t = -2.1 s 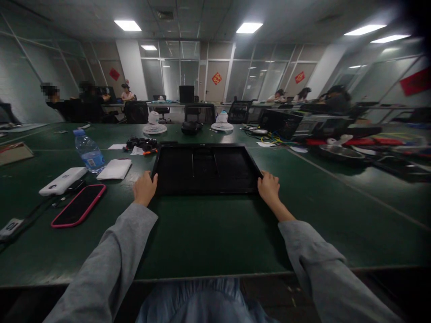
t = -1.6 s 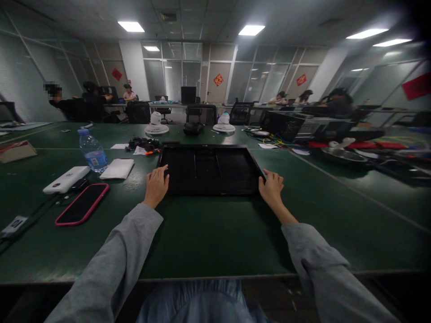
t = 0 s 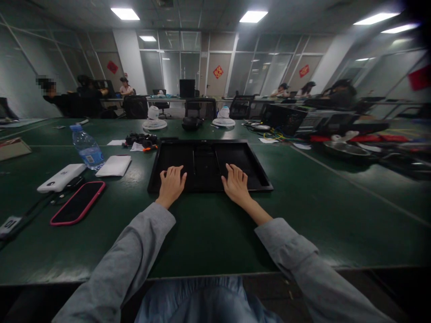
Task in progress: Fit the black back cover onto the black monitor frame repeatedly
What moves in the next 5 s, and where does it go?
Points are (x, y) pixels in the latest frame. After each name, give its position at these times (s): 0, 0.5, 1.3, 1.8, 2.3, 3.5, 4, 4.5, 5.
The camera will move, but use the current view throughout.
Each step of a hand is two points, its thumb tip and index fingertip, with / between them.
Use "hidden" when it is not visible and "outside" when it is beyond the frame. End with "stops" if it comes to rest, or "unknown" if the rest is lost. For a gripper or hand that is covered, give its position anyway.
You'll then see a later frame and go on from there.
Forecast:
black monitor back cover: (207, 163) (207, 163) (207, 163) (206, 164) (203, 166) (317, 163) (322, 166) stops
black rectangular monitor frame: (207, 163) (207, 163) (207, 163) (206, 164) (203, 165) (317, 161) (310, 151) (303, 140) (243, 135)
left hand: (186, 174)/(184, 167) (193, 178)/(191, 170) (160, 172)/(153, 167) (155, 171)/(153, 170) (146, 170)/(142, 168) (147, 171)/(147, 168) (148, 171)/(148, 169) (149, 171)/(148, 168) (150, 168)/(149, 165)
right hand: (224, 177)/(226, 164) (217, 179)/(218, 167) (258, 174)/(262, 168) (260, 176)/(261, 168) (251, 173)/(253, 166) (300, 170)/(319, 156) unknown

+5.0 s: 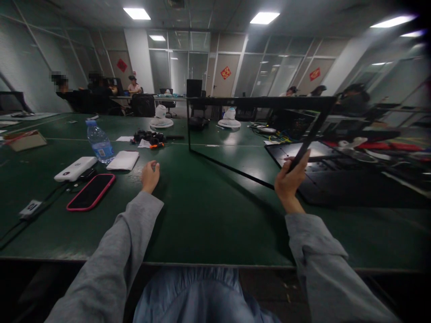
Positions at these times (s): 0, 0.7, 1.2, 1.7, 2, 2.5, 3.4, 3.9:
black rectangular monitor frame: (248, 136) (212, 158) (210, 162) (211, 166) stops
left hand: (157, 164)/(155, 161) (160, 165)/(163, 166) (160, 168)/(159, 169) (164, 172)/(162, 173) (164, 173)/(162, 173) (162, 171)/(162, 168) (152, 174)/(157, 173) (154, 175)/(156, 176)
right hand: (287, 163)/(308, 150) (262, 173)/(264, 169) (260, 174)/(260, 165) (262, 175)/(261, 167) (262, 177)/(260, 169) (261, 178)/(259, 171) stops

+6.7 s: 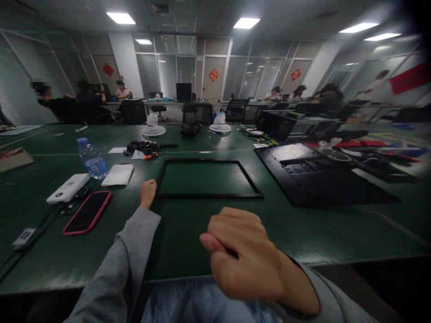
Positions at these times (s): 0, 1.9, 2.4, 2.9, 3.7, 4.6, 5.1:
black monitor back cover: (305, 170) (305, 170) (272, 168) (248, 167) (210, 169) (209, 173) (204, 173)
black rectangular monitor frame: (205, 178) (205, 178) (210, 166) (205, 161) (210, 166) (209, 172) (204, 172)
left hand: (154, 188)/(156, 189) (176, 196)/(171, 193) (174, 190)/(170, 188) (171, 186)/(167, 184) (177, 192)/(173, 188) (173, 188)/(171, 183) (158, 184)/(155, 180)

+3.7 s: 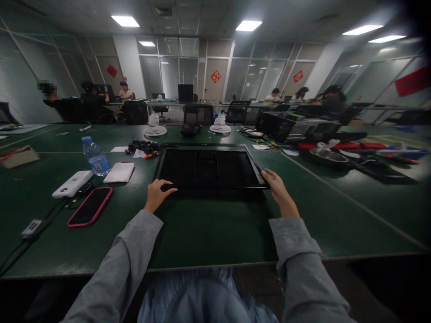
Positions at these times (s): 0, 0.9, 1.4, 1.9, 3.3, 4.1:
black rectangular monitor frame: (208, 165) (207, 171) (202, 171) stops
left hand: (175, 189)/(171, 186) (171, 186)/(169, 181) (157, 181)/(155, 177) (156, 182)/(154, 180) stops
right hand: (263, 171)/(262, 170) (257, 184)/(257, 175) (252, 184)/(253, 175) stops

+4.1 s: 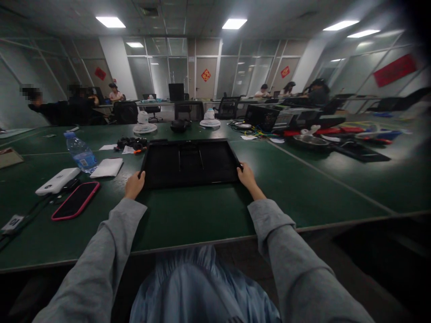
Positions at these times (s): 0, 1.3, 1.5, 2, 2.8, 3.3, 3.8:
left hand: (144, 172)/(143, 174) (145, 169)/(144, 169) (147, 168)/(146, 168) (144, 167)/(142, 164) (163, 169)/(155, 154) (153, 167)/(143, 155) (145, 166)/(128, 155)
right hand: (238, 167)/(237, 163) (239, 167)/(237, 162) (239, 166)/(238, 161) (236, 166)/(238, 158) (223, 165)/(232, 150) (229, 164)/(239, 149) (235, 161)/(248, 147)

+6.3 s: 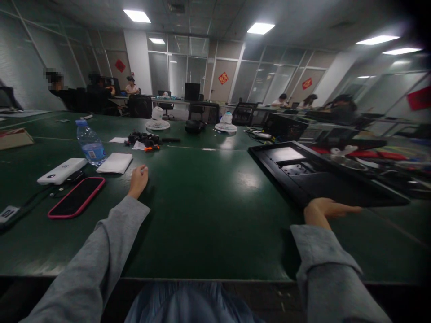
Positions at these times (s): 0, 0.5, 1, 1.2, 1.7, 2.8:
black rectangular monitor frame: hidden (308, 172) (302, 150) (266, 147) (219, 151) (205, 171)
left hand: (146, 168)/(146, 166) (147, 168)/(147, 167) (148, 168)/(148, 166) (149, 167)/(148, 165) (153, 162)/(146, 156) (160, 172)/(156, 173)

